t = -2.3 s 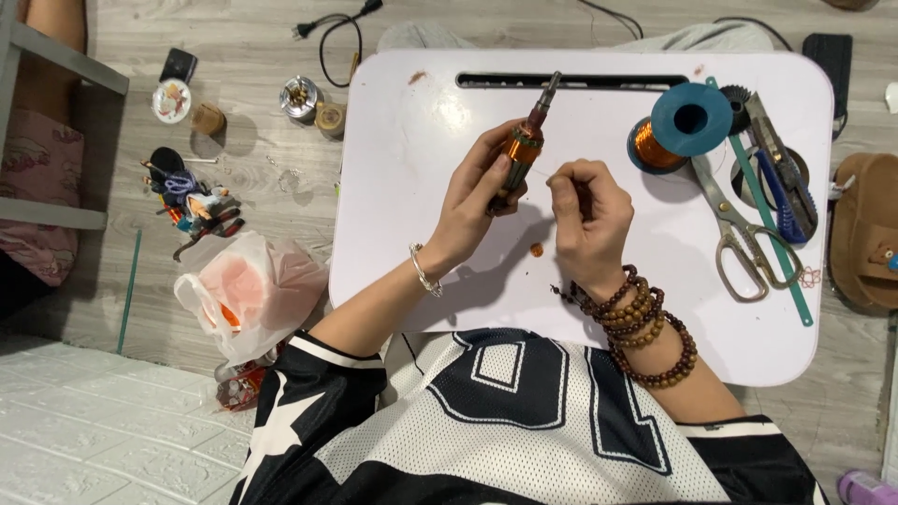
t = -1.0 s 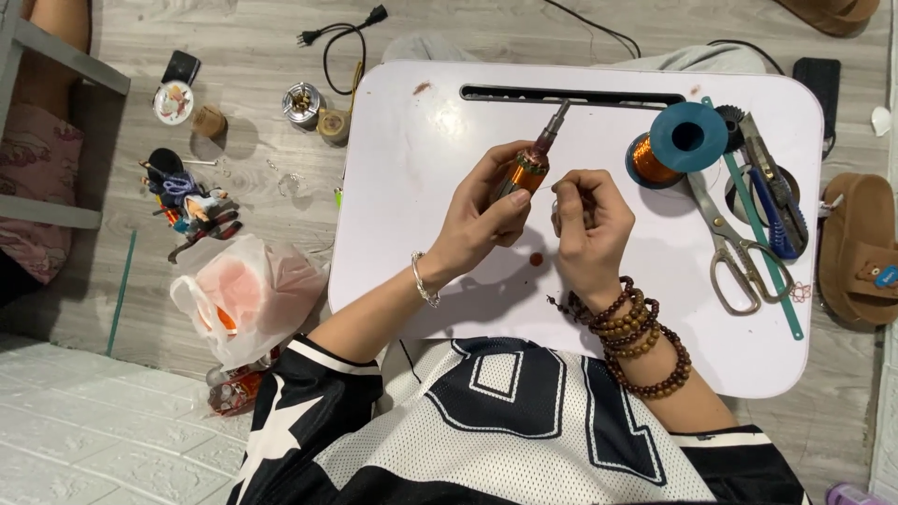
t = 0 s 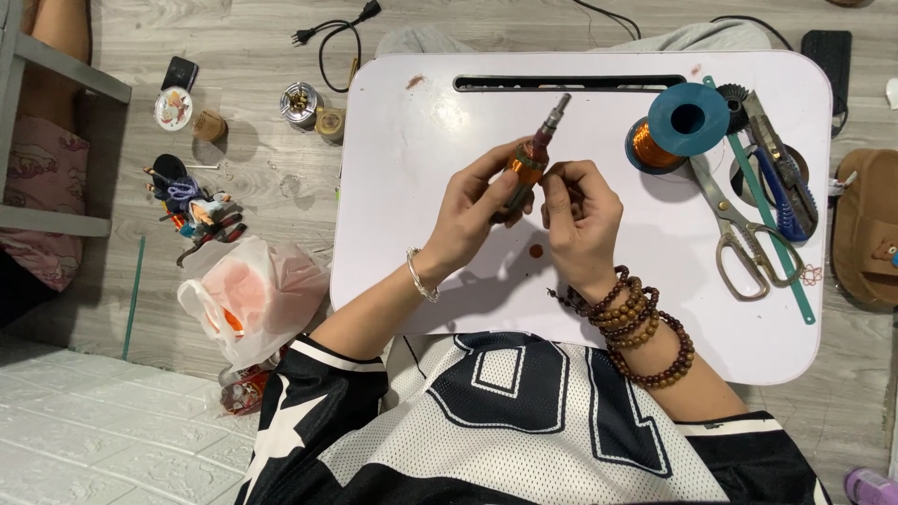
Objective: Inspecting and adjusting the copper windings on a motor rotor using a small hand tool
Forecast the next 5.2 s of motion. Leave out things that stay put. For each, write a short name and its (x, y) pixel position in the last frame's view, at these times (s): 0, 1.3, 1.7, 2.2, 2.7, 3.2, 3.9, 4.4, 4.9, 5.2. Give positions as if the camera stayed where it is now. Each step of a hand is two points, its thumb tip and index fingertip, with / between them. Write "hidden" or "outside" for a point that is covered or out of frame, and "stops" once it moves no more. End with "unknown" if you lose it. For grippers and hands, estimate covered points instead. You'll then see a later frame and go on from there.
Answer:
left hand: (510, 174)/(535, 141) (503, 163)/(534, 140) (524, 187)/(536, 147) (513, 177)/(539, 144) (494, 176)/(536, 153) (515, 182)/(543, 154) (513, 176)/(528, 135) (509, 173)/(544, 150) (522, 187)/(546, 154) (519, 176)/(537, 137)

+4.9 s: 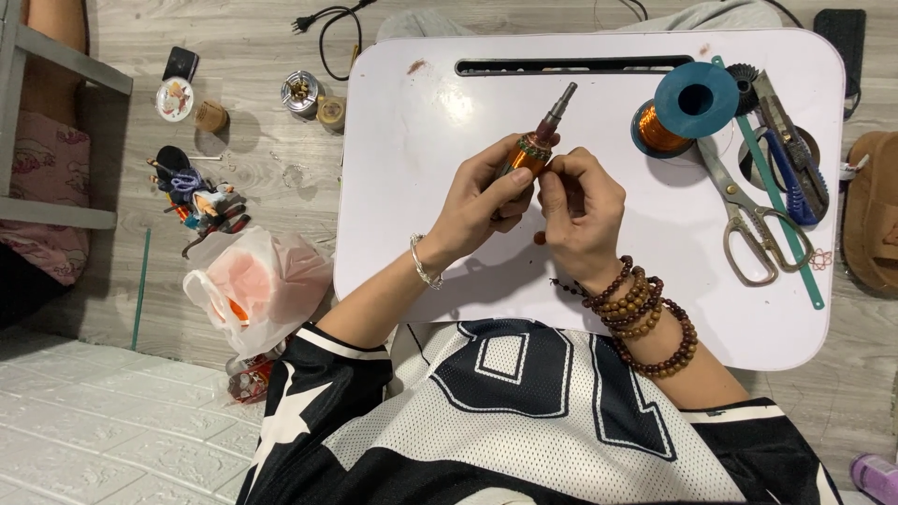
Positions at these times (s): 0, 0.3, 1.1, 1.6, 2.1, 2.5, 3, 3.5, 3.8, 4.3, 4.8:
left hand: (525, 173)/(549, 138) (522, 161)/(540, 121) (513, 161)/(539, 131) (522, 168)/(548, 145) (517, 161)/(541, 126) (522, 172)/(538, 130) (506, 157)/(531, 130) (523, 172)/(541, 130) (521, 163)/(538, 129) (502, 148)/(530, 130) (511, 155)/(535, 131)

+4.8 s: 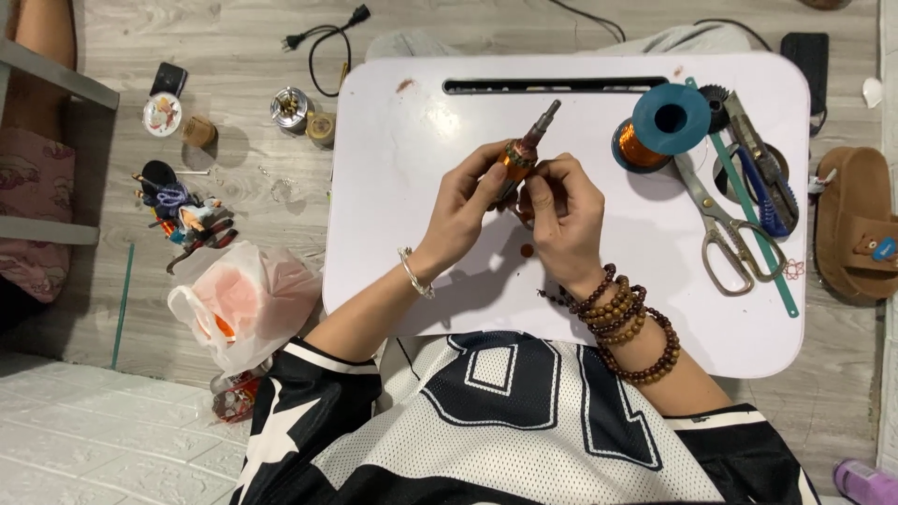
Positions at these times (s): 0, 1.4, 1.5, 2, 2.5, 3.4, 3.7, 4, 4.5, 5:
left hand: (498, 167)/(522, 144) (509, 180)/(521, 135) (509, 180)/(521, 135) (509, 174)/(523, 131) (514, 185)/(523, 145) (505, 182)/(521, 158) (494, 178)/(527, 169) (511, 187)/(533, 162) (500, 186)/(527, 165) (503, 180)/(526, 148)

